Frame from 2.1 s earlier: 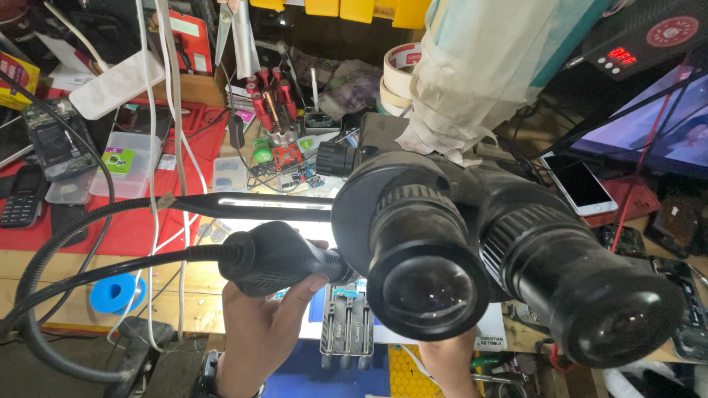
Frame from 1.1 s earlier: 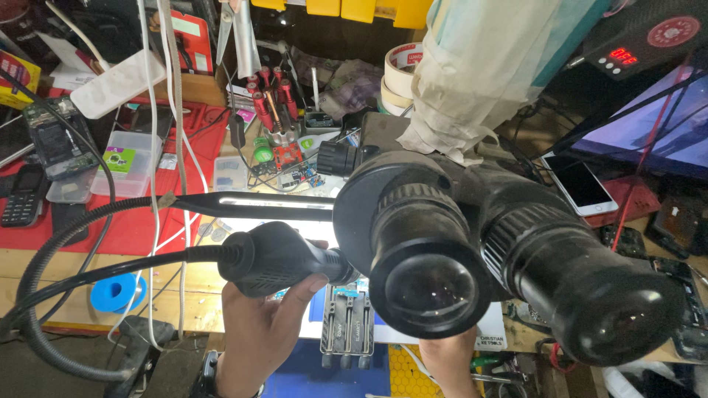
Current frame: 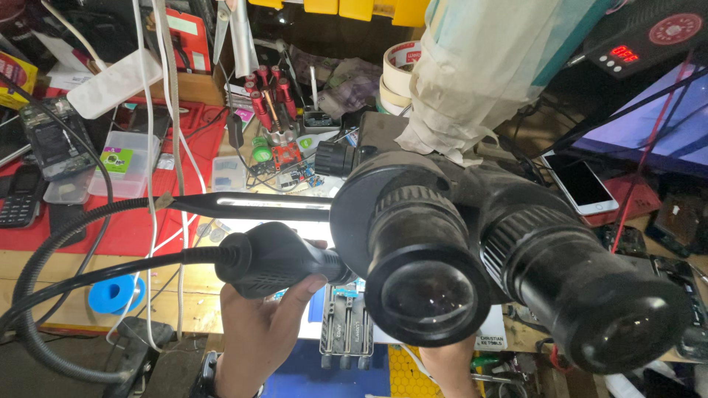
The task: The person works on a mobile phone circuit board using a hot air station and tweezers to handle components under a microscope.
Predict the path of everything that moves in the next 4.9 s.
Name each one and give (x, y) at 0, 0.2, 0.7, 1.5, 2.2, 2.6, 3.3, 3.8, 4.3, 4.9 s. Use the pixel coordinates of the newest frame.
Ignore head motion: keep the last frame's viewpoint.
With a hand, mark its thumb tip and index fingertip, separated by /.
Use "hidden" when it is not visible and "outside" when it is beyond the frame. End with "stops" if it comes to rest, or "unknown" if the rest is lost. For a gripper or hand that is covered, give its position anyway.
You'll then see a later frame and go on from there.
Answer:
right hand: (410, 317)/(427, 300) (410, 315)/(423, 300) (414, 314)/(423, 301) (411, 315)/(429, 296) (402, 310)/(404, 298) (409, 311)/(417, 299) unknown

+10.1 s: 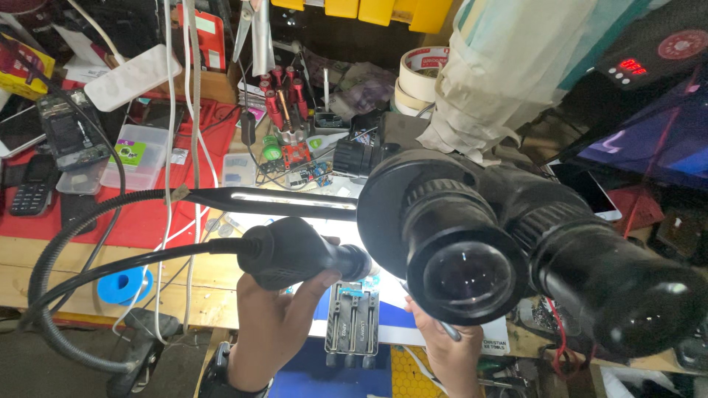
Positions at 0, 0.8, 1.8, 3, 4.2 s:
metal tweezers: (429, 308) (403, 290) (406, 290) hidden hidden
right hand: (413, 311)/(412, 303) (408, 308)/(415, 299) (411, 312)/(408, 306) (410, 308)/(414, 295) (428, 316)/(425, 310)

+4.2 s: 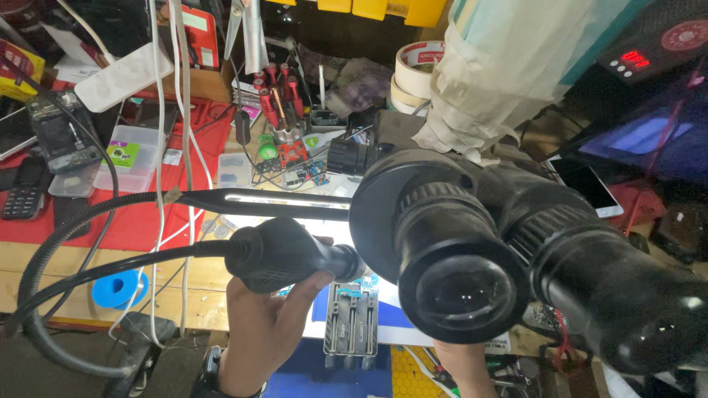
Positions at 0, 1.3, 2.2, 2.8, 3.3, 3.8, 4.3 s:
black hot air gun handpiece: (287, 255) (282, 259) (274, 241) (276, 242) stops
left hand: (328, 276)/(326, 257) (325, 281)/(323, 262) (316, 261)/(310, 250) (317, 265)/(314, 251) stops
right hand: (426, 315)/(423, 310) (416, 311)/(447, 288) (413, 303)/(423, 285) (417, 309)/(423, 308) (413, 309)/(420, 301) (412, 310)/(417, 311) (412, 311)/(418, 308)

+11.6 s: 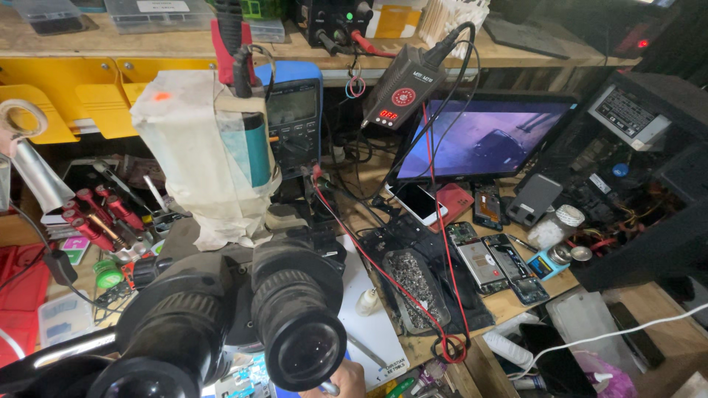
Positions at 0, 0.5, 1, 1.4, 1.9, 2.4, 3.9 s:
black hot air gun handpiece: hidden outside (107, 363) outside stops
metal tweezers: (329, 388) (320, 395) (316, 376) outside stops
right hand: (307, 375)/(312, 360) (292, 387)/(301, 366) (293, 370)/(299, 362) (277, 392)/(281, 381) (279, 395)/(281, 383) stops

